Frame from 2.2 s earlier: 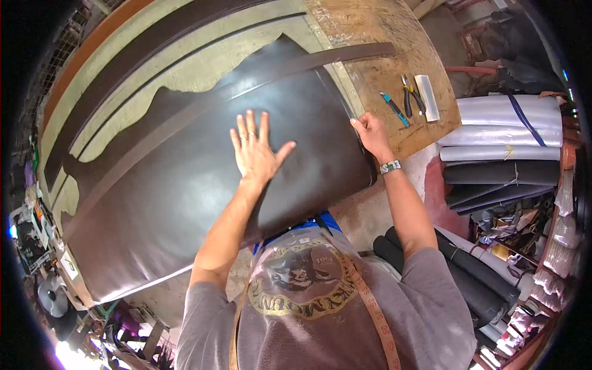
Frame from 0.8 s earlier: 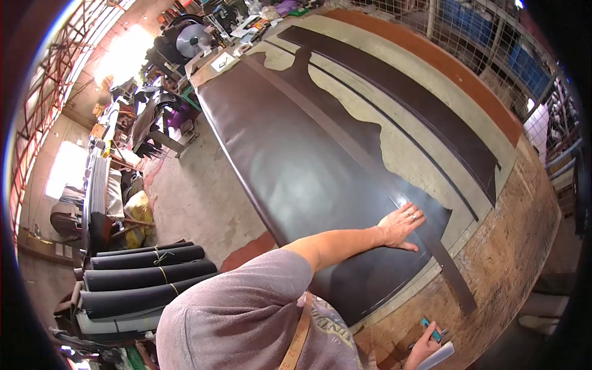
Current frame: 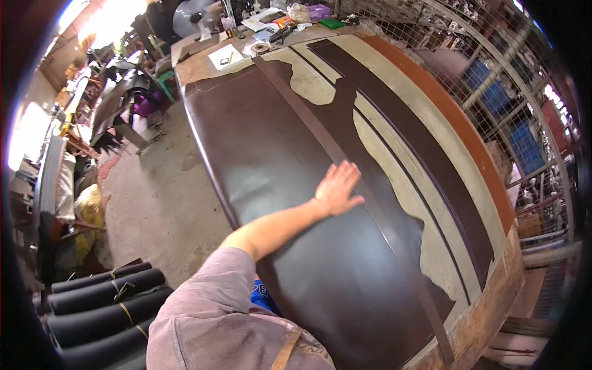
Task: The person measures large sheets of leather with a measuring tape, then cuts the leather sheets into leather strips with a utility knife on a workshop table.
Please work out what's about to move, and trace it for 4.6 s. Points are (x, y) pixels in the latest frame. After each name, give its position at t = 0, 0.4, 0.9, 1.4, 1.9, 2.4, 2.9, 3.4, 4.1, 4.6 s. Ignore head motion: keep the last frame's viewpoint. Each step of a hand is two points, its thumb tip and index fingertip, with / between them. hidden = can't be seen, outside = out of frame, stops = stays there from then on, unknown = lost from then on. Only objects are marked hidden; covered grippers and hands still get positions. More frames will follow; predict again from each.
teal utility knife: (423, 296) (403, 210) (274, 49) (271, 50) (273, 50) (297, 75) (304, 87) (385, 181) (377, 136) (327, 101)
left hand: (361, 199)/(357, 171) (278, 84)/(268, 70) (272, 78)/(260, 63) (273, 80)/(260, 64) (274, 84)/(261, 64) (275, 86)/(260, 64) (314, 132)/(293, 101) (311, 132)/(291, 103) (315, 138)/(303, 112) (314, 139)/(302, 113)
right hand: (426, 362)/(424, 363) (400, 200)/(399, 211) (265, 51)/(269, 57) (263, 53)/(267, 57) (268, 58)/(272, 60) (290, 84)/(293, 85) (301, 89)/(304, 90) (370, 184)/(373, 183) (363, 136)/(361, 139) (313, 102)/(315, 107)

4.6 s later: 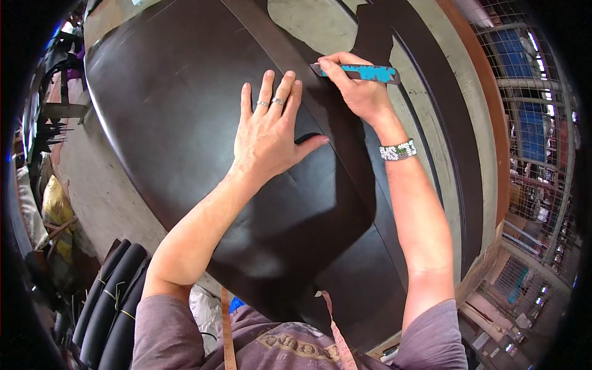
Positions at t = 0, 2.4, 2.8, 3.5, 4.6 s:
irregular dark leather offcut: hidden hidden hidden (427, 285) (385, 345)
teal utility knife: (361, 72) hidden hidden (404, 340) outside
left hand: (321, 138)/(298, 82) (411, 312)/(409, 297) (412, 307)/(410, 298) (420, 298)/(421, 291) outside
right hand: (324, 62)/(324, 66) (419, 284)/(420, 280) (422, 284)/(423, 279) (402, 343)/(406, 339) outside

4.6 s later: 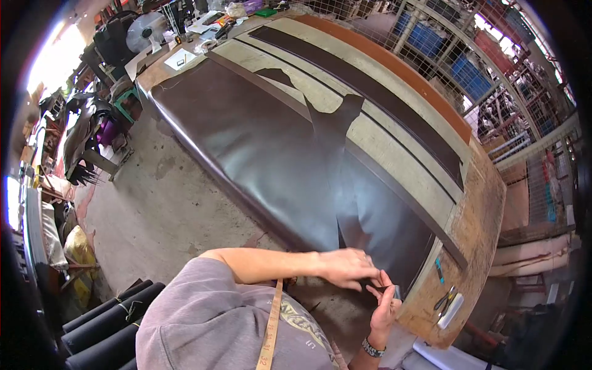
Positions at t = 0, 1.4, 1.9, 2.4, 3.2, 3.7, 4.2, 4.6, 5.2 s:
irregular dark leather offcut: (331, 134) (84, 123) (63, 121) (56, 120) hidden hidden hidden hidden hidden
left hand: (358, 290)/(372, 277) (122, 194)/(125, 193) (64, 196)/(65, 196) (39, 172)/(39, 170) (71, 131)/(71, 129) (107, 116)/(110, 111) (58, 71)/(54, 65) unknown
right hand: (393, 287)/(384, 273) (50, 87)/(51, 76) (72, 65)/(70, 69) (83, 68)/(80, 72) (123, 144)/(128, 147) (145, 242)/(146, 247) (151, 251)/(148, 251) (191, 296)/(194, 295) outside

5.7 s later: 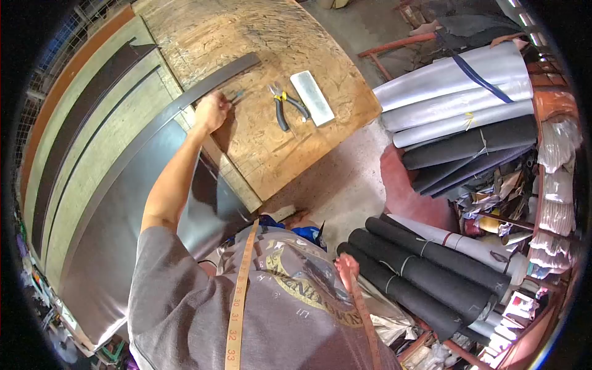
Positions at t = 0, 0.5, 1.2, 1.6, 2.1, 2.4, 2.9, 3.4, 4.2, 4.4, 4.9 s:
teal utility knife: (233, 98) (345, 109) (342, 81) (321, 83) (316, 76) (308, 72) (305, 72) (310, 83) (314, 91) (308, 88) (305, 84)
left hand: (229, 104)/(223, 101) (341, 115)/(332, 115) (286, 116)/(273, 107) (301, 131)/(299, 124) (340, 120)/(310, 109) (337, 115)/(307, 104) (278, 143)/(256, 148) (266, 147)/(248, 150) stops
right hand: (342, 257)/(340, 255) (342, 95)/(326, 97) (344, 84)/(335, 76) (327, 83)/(314, 76) (322, 79)/(309, 74) (314, 73)/(305, 70) (311, 72)/(302, 70) (310, 82)/(321, 84) (312, 89)/(325, 85) (309, 88)/(319, 86) (305, 86)/(316, 82)

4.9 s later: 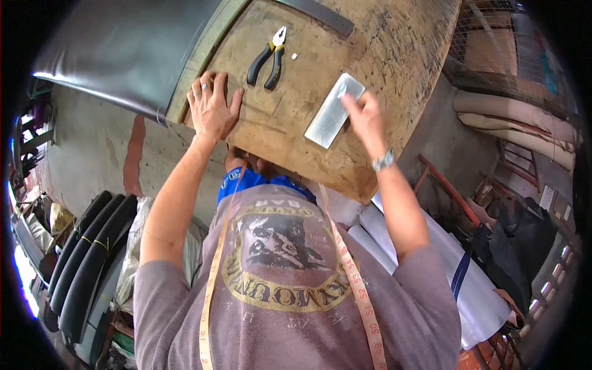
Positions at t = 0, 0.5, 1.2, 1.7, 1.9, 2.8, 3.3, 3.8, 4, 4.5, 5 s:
teal utility knife: (346, 97) (353, 82) (346, 96) (344, 102) (354, 92) (334, 130) (305, 180) (317, 194) (333, 190) (377, 102) (284, 70)
left hand: (240, 91)/(225, 73) (240, 91)/(226, 73) (239, 90)/(224, 72) (238, 91)/(223, 72) (239, 93)/(225, 74) (238, 93)/(225, 78) (281, 216)/(301, 165) (313, 194)/(326, 182) (331, 191)/(346, 184) (281, 140)/(286, 132) (152, 112)/(159, 109)
right hand: (342, 98)/(356, 110) (352, 82)/(366, 96) (354, 105)/(351, 93) (355, 110)/(350, 97) (359, 105)/(354, 93) (326, 130)/(343, 140) (307, 167)/(292, 172) (310, 187)/(290, 143) (330, 182)/(307, 143) (382, 109)/(380, 96) (277, 79)/(286, 62)

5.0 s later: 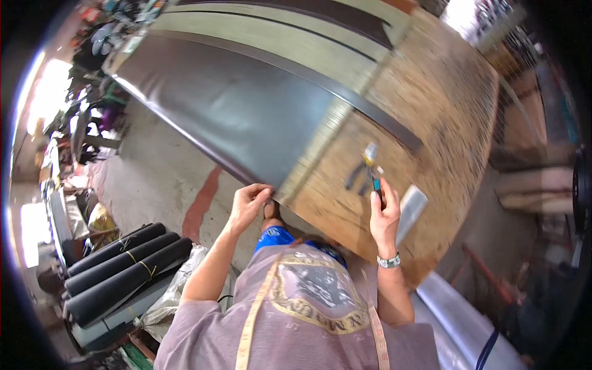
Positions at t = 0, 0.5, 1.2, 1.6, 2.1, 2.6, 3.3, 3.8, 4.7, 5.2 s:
large dark brown leather sheet: (217, 102) (217, 102) (217, 102) (217, 102) (217, 99) (218, 100) (222, 69) (192, 62) (206, 72) (192, 72)
teal utility knife: (376, 185) (342, 157) (340, 169) stops
long metal ruler: (259, 55) (259, 55) (220, 42) (199, 32) (213, 13) (198, 7) (232, 24) (226, 43) (234, 48) (234, 48)
left hand: (270, 192)/(273, 191) (215, 75)/(209, 67) (218, 70)/(211, 62) (203, 57)/(203, 44) (205, 32)/(201, 34) (228, 12)/(223, 14) (267, 85)/(274, 60) (271, 77)/(265, 68) (158, 91)/(155, 97) (160, 96)/(160, 102)
right hand: (375, 194)/(381, 182) (332, 158)/(348, 143) (359, 108)/(361, 83) (373, 27)/(370, 7) unknown

